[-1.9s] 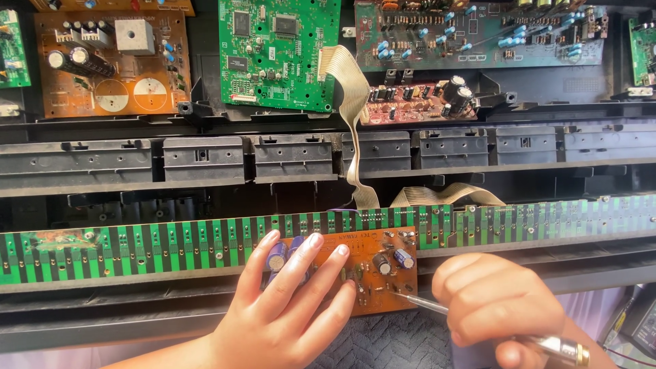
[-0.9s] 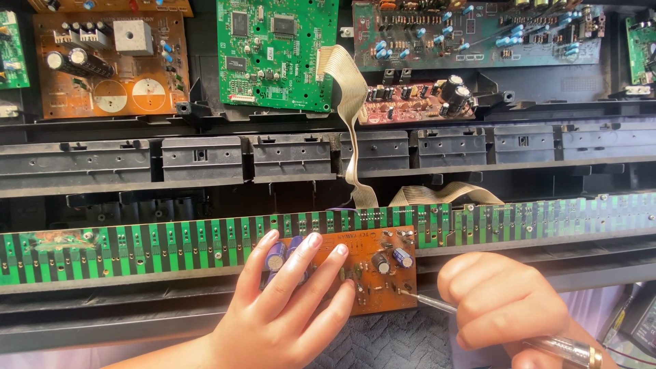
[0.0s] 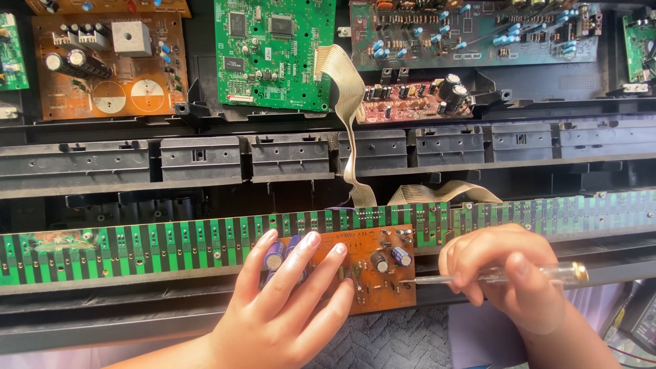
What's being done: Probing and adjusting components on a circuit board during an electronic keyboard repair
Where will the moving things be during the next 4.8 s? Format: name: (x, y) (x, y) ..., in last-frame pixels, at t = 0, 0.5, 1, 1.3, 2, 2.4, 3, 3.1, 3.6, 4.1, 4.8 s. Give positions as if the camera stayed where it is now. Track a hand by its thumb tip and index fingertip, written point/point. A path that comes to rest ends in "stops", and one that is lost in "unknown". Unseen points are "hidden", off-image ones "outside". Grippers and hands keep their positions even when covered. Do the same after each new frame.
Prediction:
clear-handled tester screwdriver: (494, 277) (499, 292) (497, 311) (506, 308) (466, 326) (450, 323) (442, 332) (444, 330) (451, 331) (448, 323) (445, 311)
left hand: (345, 292)/(343, 290) (348, 294)/(345, 294) (346, 296)/(345, 292) (346, 296)/(345, 292) (354, 312)/(332, 295) (350, 307)/(341, 291) (344, 299)/(340, 294) (343, 298)/(344, 290) (340, 299)/(333, 297) (342, 302)/(338, 291) (341, 304)/(335, 296)
right hand: (509, 258)/(458, 288) (508, 282)/(458, 305) (503, 327)/(461, 337) (514, 318)/(466, 331) outside/(432, 334) outside/(423, 333) outside/(413, 340) outside/(415, 336) outside/(416, 341) outside/(416, 333) (486, 343)/(419, 317)

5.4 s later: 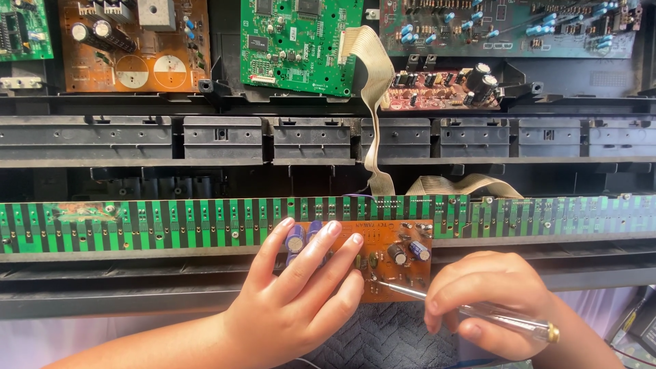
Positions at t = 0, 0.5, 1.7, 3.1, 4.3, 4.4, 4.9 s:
clear-handled tester screwdriver: (467, 307) (425, 337) (418, 335) (421, 338) (425, 344) (428, 345) (444, 342)
right hand: (465, 327)/(432, 314) (413, 365)/(406, 339) (388, 357)/(394, 346) (390, 352)/(404, 353) (401, 364)/(404, 359) (405, 366)/(405, 358) outside/(418, 363)

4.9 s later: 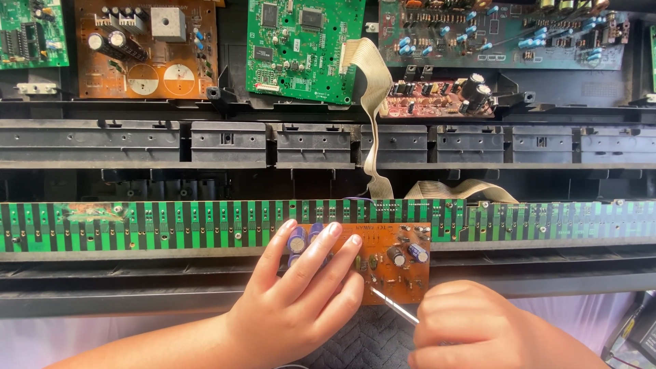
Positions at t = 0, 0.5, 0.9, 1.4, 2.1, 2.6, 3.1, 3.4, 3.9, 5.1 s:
clear-handled tester screwdriver: (441, 339) (449, 339) (443, 338) (448, 340) (486, 320) (480, 306) (492, 318) (488, 313) (498, 319) (481, 332)
right hand: outside/(415, 360) outside/(418, 359) (428, 361)/(413, 350) outside/(421, 356) (495, 320)/(453, 323) (484, 291)/(448, 305) (491, 303)/(453, 309) (488, 296)/(450, 307) (499, 304)/(460, 311) (481, 322)/(470, 313)

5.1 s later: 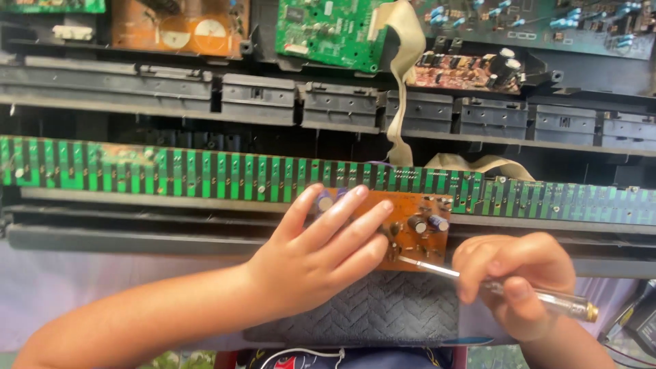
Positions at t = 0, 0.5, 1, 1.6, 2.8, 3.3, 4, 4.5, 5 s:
clear-handled tester screwdriver: (497, 286) (454, 262) (439, 235) (399, 231) (410, 218) (410, 216) (413, 224) (418, 229) (416, 260)
small orange circuit board with blue capacitors: (374, 230) (370, 237) (358, 222) (360, 228) (365, 234) (367, 231) stops
left hand: (370, 245)/(377, 240) (329, 219)/(358, 211) (328, 211)/(350, 197) (334, 203)/(351, 197) (342, 214)/(352, 199) (341, 208)/(353, 197) (341, 208)/(353, 197) stops
right hand: (498, 277)/(488, 269) (444, 273)/(475, 242) (462, 244)/(424, 238) (400, 244)/(401, 205) (416, 228)/(416, 169) (422, 226)/(427, 149) (415, 238)/(417, 188) (421, 244)/(429, 205) (417, 285)/(415, 263)

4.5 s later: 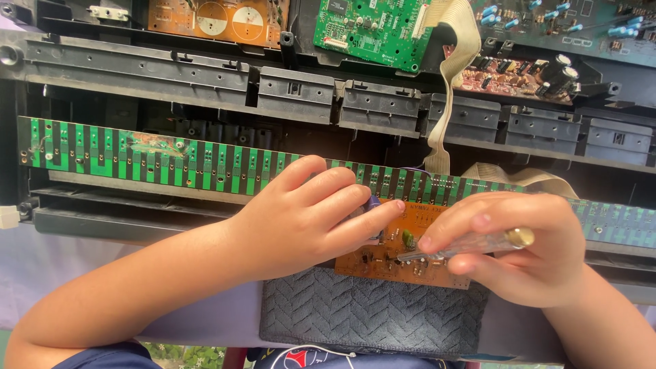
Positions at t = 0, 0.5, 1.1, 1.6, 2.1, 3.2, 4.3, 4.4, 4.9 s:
clear-handled tester screwdriver: (463, 246) (464, 282) (476, 281) (473, 264) (468, 239) (480, 233) (484, 230) stops
left hand: (377, 215)/(393, 207) (375, 211)/(394, 206) (376, 214)/(397, 205) (375, 212)/(396, 206) (392, 265)/(390, 262) (383, 260)/(392, 263) (368, 249)/(401, 256) (370, 253)/(404, 256) (374, 248)/(410, 263)
right hand: (464, 262)/(480, 223) (463, 308)/(464, 285) (488, 320)/(480, 293) (482, 293)/(478, 263) (473, 260)/(470, 219) (483, 250)/(487, 207) (482, 248)/(489, 205) (480, 249)/(487, 205) (485, 246)/(493, 203)

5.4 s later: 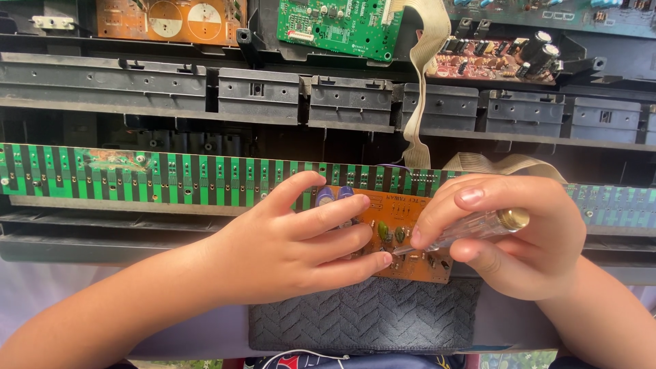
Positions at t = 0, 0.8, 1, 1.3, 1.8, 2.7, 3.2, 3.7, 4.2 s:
clear-handled tester screwdriver: (462, 232) (461, 226) (461, 225) (480, 245) (466, 223) (459, 235) (445, 252) (440, 262) (451, 257)
left hand: (357, 256)/(382, 255) (359, 258)/(373, 253) (366, 268)/(378, 265) (354, 269)/(382, 239) (339, 231)/(368, 213) (332, 235)/(366, 214) stops
right hand: (464, 249)/(462, 200) (467, 241)/(470, 188) (465, 239)/(467, 187) (492, 264)/(505, 223) (478, 244)/(488, 197) (461, 259)/(474, 214) (452, 281)/(455, 239) (452, 296)/(455, 262) (466, 288)/(472, 240)

